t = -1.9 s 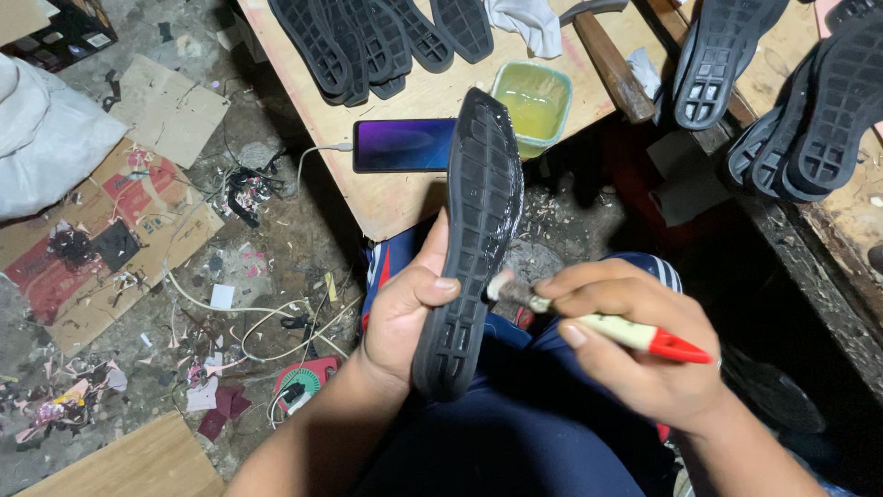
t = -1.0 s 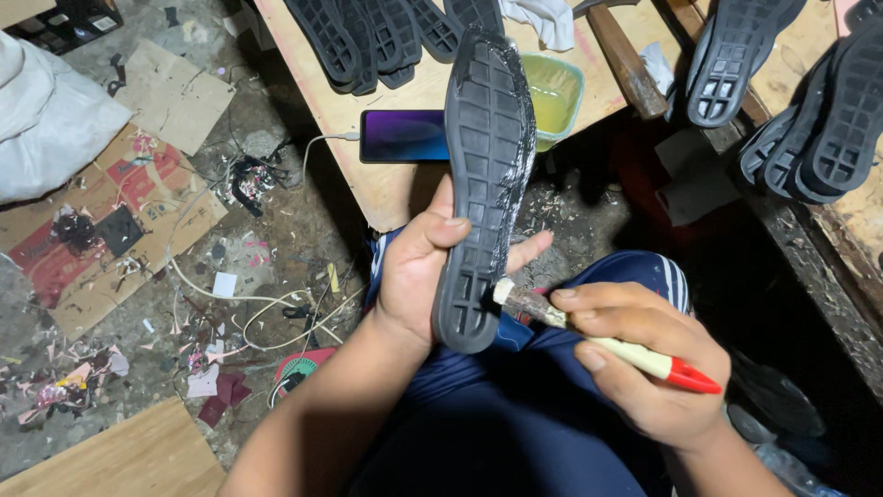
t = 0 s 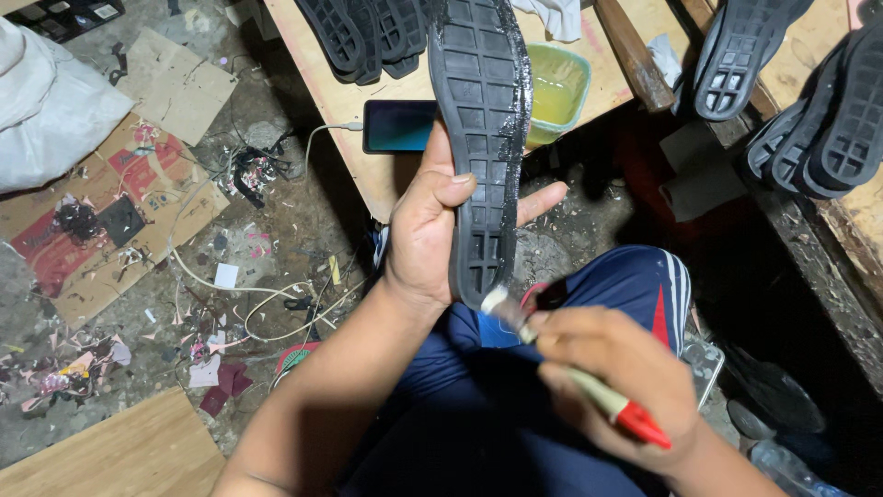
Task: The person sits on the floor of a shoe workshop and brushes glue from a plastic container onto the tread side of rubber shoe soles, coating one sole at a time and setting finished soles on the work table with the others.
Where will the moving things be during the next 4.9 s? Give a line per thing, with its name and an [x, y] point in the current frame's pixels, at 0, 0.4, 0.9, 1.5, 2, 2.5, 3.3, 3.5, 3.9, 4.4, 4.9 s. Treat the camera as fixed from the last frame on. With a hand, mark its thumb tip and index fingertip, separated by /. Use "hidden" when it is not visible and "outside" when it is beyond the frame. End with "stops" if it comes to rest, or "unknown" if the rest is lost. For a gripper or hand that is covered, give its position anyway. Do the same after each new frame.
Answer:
black rubber shoe sole: [486, 138] [521, 165] [519, 166] [494, 160] [495, 215] [429, 240] [475, 217] [492, 208] [482, 210] [495, 231] [498, 277]
cream glue brush with red tip: [577, 373] [578, 325] [567, 357] [609, 361] [652, 241] [566, 84] [610, 201] [594, 223] [558, 300] [567, 304] [588, 251]
left hand: [465, 187]/[469, 86] [496, 208]/[529, 112] [495, 202]/[515, 112] [467, 189]/[485, 103] [399, 193]/[492, 162] [326, 233]/[417, 164] [396, 206]/[474, 147] [416, 207]/[486, 141] [406, 196]/[470, 132] [409, 208]/[491, 165] [413, 220]/[515, 187]
right hand: [552, 379]/[552, 354] [555, 331]/[558, 300] [551, 370]/[545, 350] [571, 360]/[575, 339] [620, 239]/[631, 217] [556, 92]/[565, 75] [597, 205]/[602, 187] [568, 228]/[576, 210] [526, 305]/[531, 289] [535, 310]/[539, 294] [555, 250]/[566, 228]

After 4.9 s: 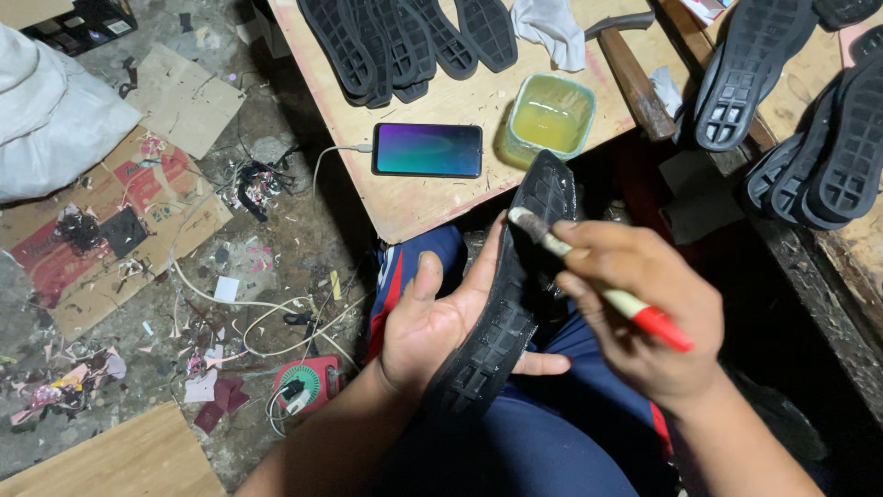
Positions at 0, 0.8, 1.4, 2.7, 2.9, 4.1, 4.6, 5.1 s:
black rubber shoe sole: [505, 301] [469, 291] [473, 317] [460, 311] [465, 311] [450, 287] [453, 253] [485, 232]
cream glue brush with red tip: [596, 279] [614, 281] [610, 231] [543, 351] [566, 318] [569, 114] [621, 139] [551, 344]
left hand: [423, 244]/[522, 213] [359, 251]/[480, 213] [392, 272]/[490, 241] [381, 278]/[472, 248] [387, 280]/[480, 243] [364, 272]/[463, 243] [377, 239]/[459, 212] [414, 211]/[492, 186]
right hand: [564, 277]/[575, 257] [574, 287]/[586, 255] [572, 239]/[579, 219] [529, 336]/[531, 328] [536, 311]/[539, 295] [553, 127]/[562, 113] [611, 136]/[598, 135] [508, 344]/[513, 327]

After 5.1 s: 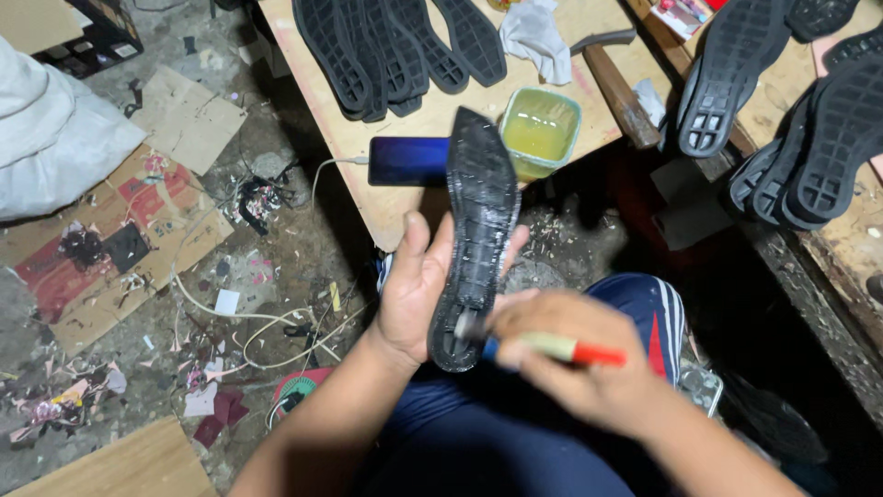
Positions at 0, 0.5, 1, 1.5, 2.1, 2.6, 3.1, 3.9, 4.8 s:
black rubber shoe sole: [477, 237] [483, 210] [483, 196] [462, 172] [454, 188] [479, 238] [486, 278] [502, 318] [502, 334]
cream glue brush with red tip: [541, 342] [545, 385] [559, 399] [569, 368] [608, 311] [590, 319] [664, 251] [706, 250] [853, 214]
left hand: [408, 218]/[482, 194] [414, 183]/[493, 162] [410, 172]/[494, 145] [377, 161]/[461, 134] [381, 196]/[460, 148] [406, 246]/[491, 209] [402, 292]/[496, 249] [421, 315]/[516, 264] [445, 317]/[517, 271]
right hand: [500, 343]/[503, 327] [511, 375]/[512, 347] [512, 395]/[512, 369] [532, 361]/[537, 343] [565, 317]/[567, 298] [559, 320]/[564, 299] [629, 257]/[631, 245] [674, 252]/[675, 235] [872, 212]/[841, 202]

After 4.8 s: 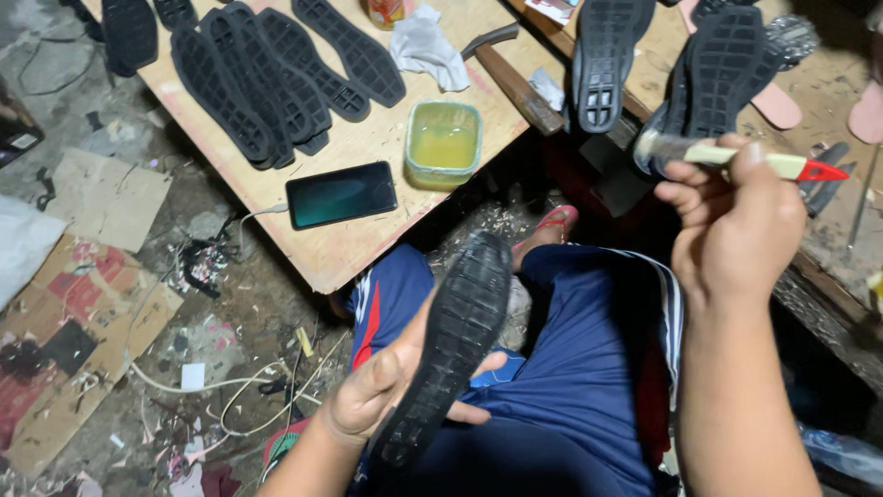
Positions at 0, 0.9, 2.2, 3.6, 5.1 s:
black rubber shoe sole: [448, 352] [500, 296] outside outside outside
cream glue brush with red tip: [740, 159] [741, 114] stops
left hand: [382, 353]/[457, 282] [436, 274]/[505, 243] [451, 236]/[468, 250] [450, 244]/[456, 255] [464, 260]/[472, 262]
right hand: [756, 153]/[730, 148] [786, 148]/[767, 160] outside outside [681, 483]/[679, 471]

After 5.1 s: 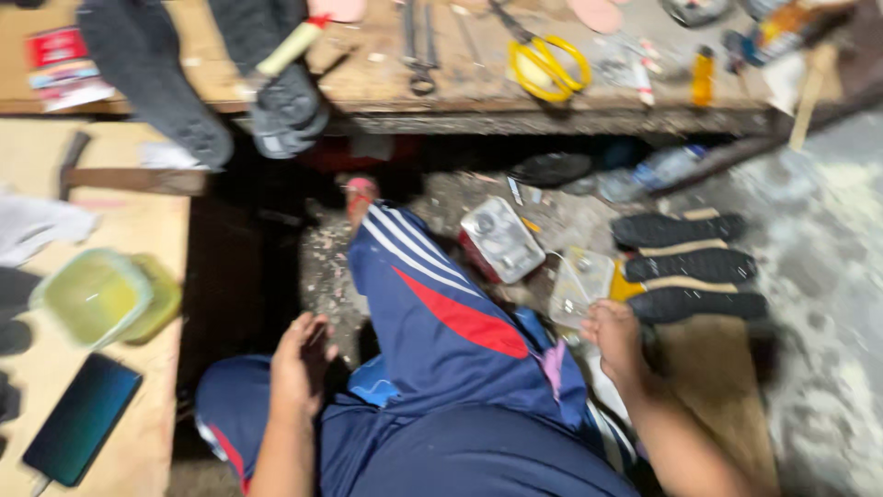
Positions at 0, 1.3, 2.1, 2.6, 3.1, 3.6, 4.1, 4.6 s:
cream glue brush with red tip: [283, 54] [283, 54] [316, 16] [141, 198] [122, 249] [174, 243] [213, 379] [205, 356]
black rubber shoe sole: [152, 76] [225, 259] [267, 483] outside outside [242, 491] [268, 456] [266, 469]
left hand: [296, 319]/[313, 307] [299, 389]/[196, 406] outside/[204, 441] outside/[153, 430] outside/[161, 461] outside/[139, 434] outside/[172, 398] outside/[176, 396]
right hand: [592, 295]/[587, 286] [291, 276]/[264, 258] outside [146, 220]/[130, 214] [133, 264]/[119, 254] [170, 255]/[180, 255] [217, 393]/[206, 376] [210, 368]/[191, 359]

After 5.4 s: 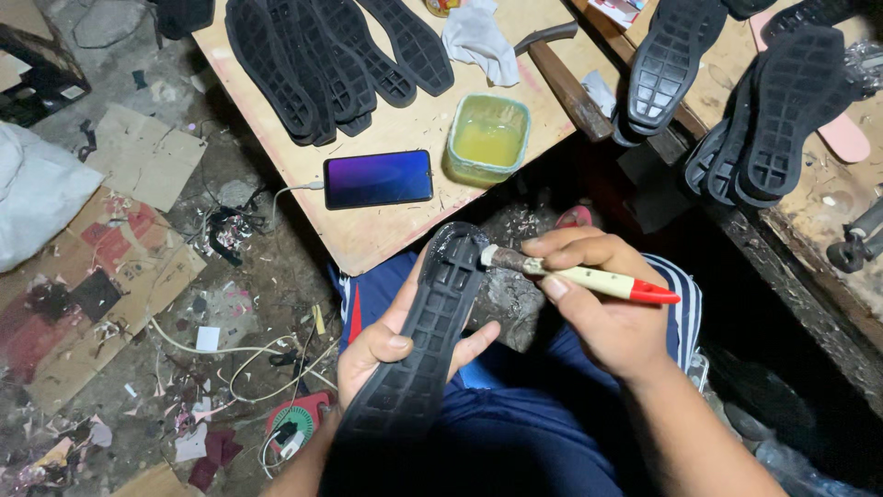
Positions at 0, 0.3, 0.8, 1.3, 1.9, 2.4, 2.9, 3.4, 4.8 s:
cream glue brush with red tip: [579, 276] [578, 313] [580, 276] [532, 312] [516, 120] [556, 132] [552, 276] [576, 267] [602, 305]
black rubber shoe sole: [421, 345] [426, 346] [435, 350] [434, 361] [407, 331] [401, 324] [421, 316] [427, 321] [462, 298]
left hand: [401, 350]/[444, 243] [402, 348]/[447, 247] [418, 354]/[468, 252] [423, 354]/[479, 260] [374, 345]/[419, 257] [359, 339]/[412, 240] [381, 351]/[430, 234] [385, 357]/[437, 241] [402, 335]/[473, 217]
right hand: [550, 282]/[556, 265] [543, 312]/[548, 299] [550, 277]/[554, 264] [506, 325]/[506, 301] [501, 130]/[510, 118] [540, 137]/[543, 126] [550, 272]/[542, 258] [555, 270]/[556, 255] [578, 318]/[585, 295]

